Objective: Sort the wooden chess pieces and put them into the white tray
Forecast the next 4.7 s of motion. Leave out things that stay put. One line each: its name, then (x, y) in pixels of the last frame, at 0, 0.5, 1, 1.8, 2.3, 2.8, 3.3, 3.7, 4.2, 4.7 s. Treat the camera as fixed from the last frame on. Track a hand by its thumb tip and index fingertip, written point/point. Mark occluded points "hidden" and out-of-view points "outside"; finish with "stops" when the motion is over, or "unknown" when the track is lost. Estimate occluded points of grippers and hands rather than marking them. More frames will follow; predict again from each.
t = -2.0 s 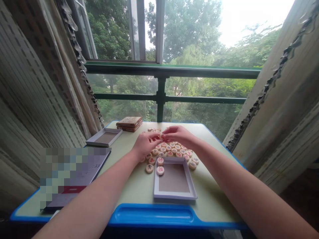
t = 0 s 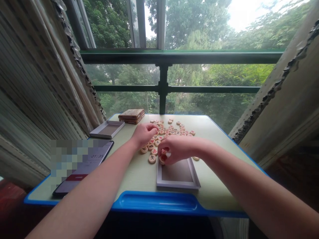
left hand: (157, 130)/(159, 131) (157, 130)/(159, 131) (159, 136)/(161, 136) (148, 131)/(152, 126) (157, 129)/(157, 125) (156, 127)/(157, 129) (158, 131)/(156, 130) (156, 130)/(159, 128) (158, 131)/(159, 129) (159, 131)/(157, 132)
right hand: (168, 163)/(161, 159) (166, 163)/(165, 158) (173, 127)/(172, 128) (180, 128)/(177, 127) (179, 129)/(176, 128) (178, 129)/(176, 128) (177, 129)/(176, 128) (178, 127)/(176, 125) (170, 131)/(169, 131) (162, 134)/(158, 133)

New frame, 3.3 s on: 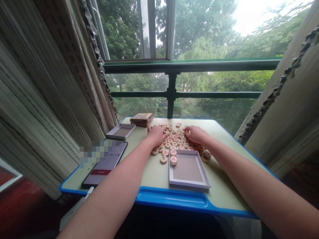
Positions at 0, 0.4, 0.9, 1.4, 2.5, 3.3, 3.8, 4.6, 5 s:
round wooden chess piece with red character: hidden hidden hidden hidden (179, 134) (178, 168) (176, 168) (173, 167) (172, 167)
left hand: (167, 133)/(166, 133) (166, 133)/(168, 132) (168, 134)/(168, 132) (168, 134)/(166, 135) (183, 134)/(181, 135) (176, 162)/(176, 148) (175, 159)/(177, 149) (176, 155)/(176, 150) (175, 153)/(175, 149)
right hand: (186, 132)/(184, 132) (186, 131)/(184, 129) (179, 134)/(177, 134) (171, 137)/(168, 136) (180, 138)/(178, 133) (181, 176)/(180, 170) (181, 172)/(183, 171) (179, 169)/(179, 170) (179, 167)/(180, 169)

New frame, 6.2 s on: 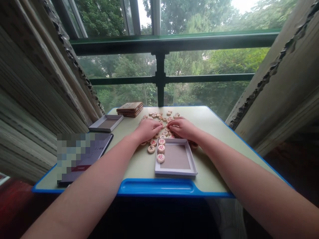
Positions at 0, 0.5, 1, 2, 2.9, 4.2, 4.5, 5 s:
left hand: (161, 126)/(163, 127) (159, 127)/(162, 126) (159, 127)/(163, 125) (161, 126)/(163, 127) (153, 124)/(156, 123) (149, 128)/(148, 129) (150, 126)/(151, 124) (148, 125)/(152, 127)
right hand: (169, 126)/(166, 127) (172, 126)/(168, 125) (169, 128)/(167, 128) (169, 128)/(166, 128) (170, 131)/(167, 131) (184, 126)/(184, 123) (185, 128)/(181, 122) (185, 125)/(183, 125)

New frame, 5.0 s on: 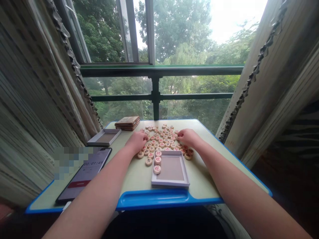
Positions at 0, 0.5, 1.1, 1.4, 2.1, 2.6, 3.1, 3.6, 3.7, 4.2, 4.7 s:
left hand: (145, 139)/(149, 140) (147, 139)/(153, 140) (142, 140)/(149, 141) (146, 138)/(149, 138) (148, 138)/(149, 138) (155, 139)/(157, 137) (153, 135)/(155, 136) (141, 138)/(148, 133) (142, 138)/(149, 135) (154, 142)/(161, 141) (153, 139)/(159, 140)
right hand: (179, 138)/(177, 137) (184, 135)/(179, 134) (173, 137)/(168, 139) (169, 146)/(167, 148) (168, 148)/(165, 149) (172, 140)/(169, 142) (171, 140)/(168, 142) (176, 137)/(172, 136) (179, 137)/(175, 135) (176, 139)/(172, 140) (167, 143)/(163, 144)

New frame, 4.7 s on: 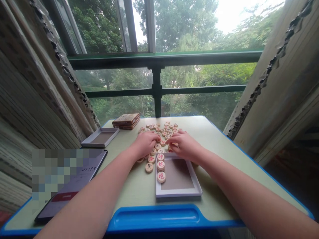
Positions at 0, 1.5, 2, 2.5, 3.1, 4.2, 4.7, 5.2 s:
round wooden chess piece with red character: hidden hidden (162, 140) (161, 142) (164, 160) (161, 175) stops
left hand: (154, 140)/(162, 141) (154, 140)/(153, 138) (163, 142)/(161, 139) (162, 145)/(160, 142) (160, 142)/(158, 138) (150, 141)/(152, 138) (150, 139)/(152, 137) (145, 134)/(148, 132)
right hand: (171, 145)/(166, 146) (172, 144)/(171, 149) (164, 145)/(161, 135) (163, 148)/(162, 144) (165, 166)/(163, 159) (176, 138)/(175, 138) (186, 133)/(186, 132) (183, 132)/(180, 128)

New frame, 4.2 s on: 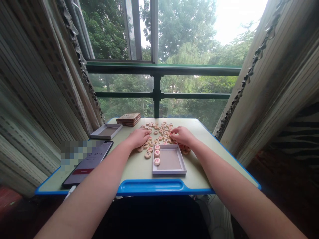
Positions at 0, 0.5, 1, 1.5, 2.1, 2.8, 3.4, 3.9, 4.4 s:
left hand: (149, 136)/(151, 134) (149, 134)/(151, 133) (145, 130)/(147, 129) unknown
right hand: (171, 134)/(170, 134) (180, 131)/(180, 130) (177, 130)/(175, 127) (173, 131)/(170, 132) (179, 131)/(174, 128) (175, 131)/(172, 130) (175, 131)/(170, 129) (180, 131)/(177, 130) (185, 136)/(184, 134)

